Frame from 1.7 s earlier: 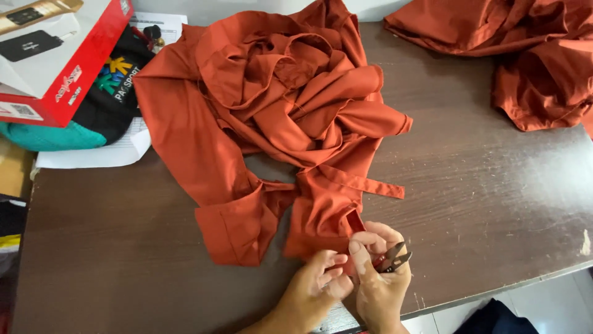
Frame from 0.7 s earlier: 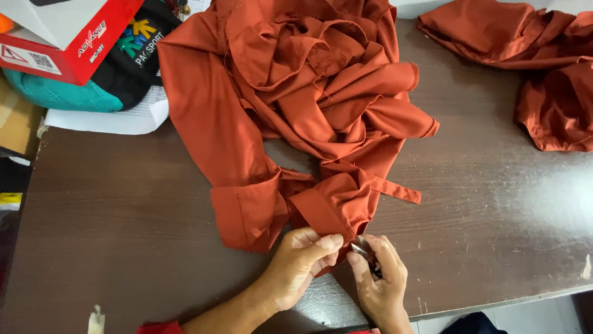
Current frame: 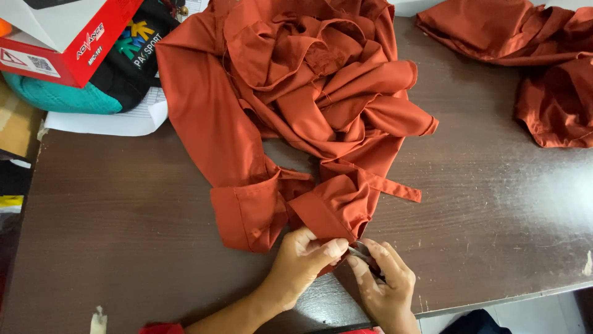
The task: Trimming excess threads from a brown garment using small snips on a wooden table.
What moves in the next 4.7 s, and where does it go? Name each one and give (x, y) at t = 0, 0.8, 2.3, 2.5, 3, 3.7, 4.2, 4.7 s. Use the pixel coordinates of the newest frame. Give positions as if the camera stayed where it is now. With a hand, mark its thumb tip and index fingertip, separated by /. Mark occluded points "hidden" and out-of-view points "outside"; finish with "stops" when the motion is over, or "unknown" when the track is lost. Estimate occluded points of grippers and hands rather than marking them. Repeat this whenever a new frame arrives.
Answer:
rust-brown long-sleeved garment: (296, 109) (303, 109) (301, 94) (301, 91) (302, 91) (303, 93) (301, 88) (301, 87)
small thread snips: (367, 260) (396, 262) (347, 170) (340, 170) (338, 173) (327, 185) (344, 170) (330, 180)
left hand: (344, 244)/(340, 247) (331, 299)/(305, 295) (213, 163)/(223, 154) (226, 172)/(231, 151) (195, 168)/(174, 133) (281, 225)/(279, 176) (293, 241)/(291, 219) (292, 233)/(291, 235)
right hand: (351, 257)/(360, 245) (374, 259)/(394, 272) (333, 180)/(328, 169) (322, 178)/(325, 159) (311, 181)/(307, 167) (315, 193)/(309, 180) (322, 174)/(322, 175) (307, 198)/(306, 198)

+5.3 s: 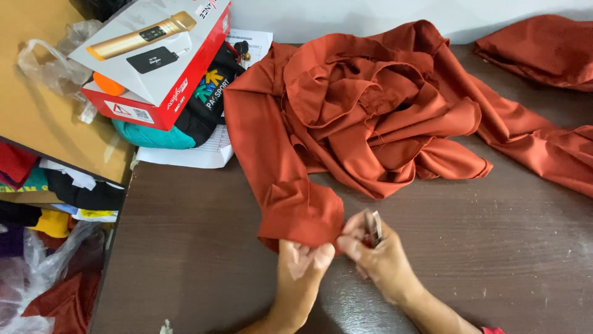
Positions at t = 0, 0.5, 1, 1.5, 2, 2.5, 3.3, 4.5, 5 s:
rust-brown long-sleeved garment: (350, 128) (350, 123) (351, 122) (350, 121) (350, 121) (351, 123) (352, 123) (395, 145) (411, 168)
small thread snips: (374, 229) (372, 246) (367, 260) (363, 265) (358, 269) (366, 236) (364, 249) (564, 176) (562, 172)
left hand: (328, 248)/(313, 220) (327, 245)/(323, 227) (313, 232)/(307, 227) (318, 236)/(313, 223) (324, 239)/(310, 253) (318, 235)/(314, 225) (329, 244)/(304, 265) (274, 198)/(283, 191) (131, 280)/(111, 273)
right hand: (339, 238)/(349, 237) (348, 237)/(346, 233) (335, 261)/(340, 252) (343, 286)/(333, 292) (358, 263)/(344, 266) (355, 245)/(360, 228) (350, 257)/(351, 243) (525, 178)/(522, 169) (534, 165)/(529, 159)

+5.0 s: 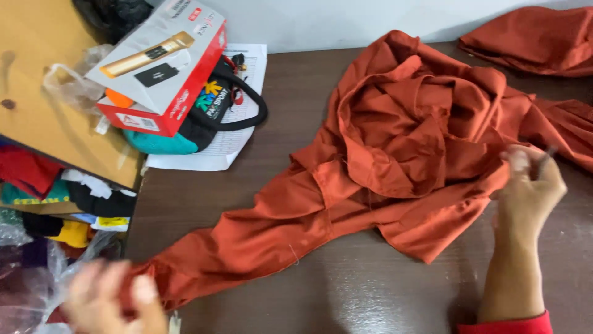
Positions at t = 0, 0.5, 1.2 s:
rust-brown long-sleeved garment: (394, 162) (356, 170) (341, 191)
small thread snips: (545, 160) (403, 206) (469, 170)
left hand: (143, 276)/(125, 269) (287, 250)/(281, 228) (178, 236)/(178, 223)
right hand: (518, 154)/(513, 149) (386, 210)/(390, 211) (448, 170)/(441, 179)

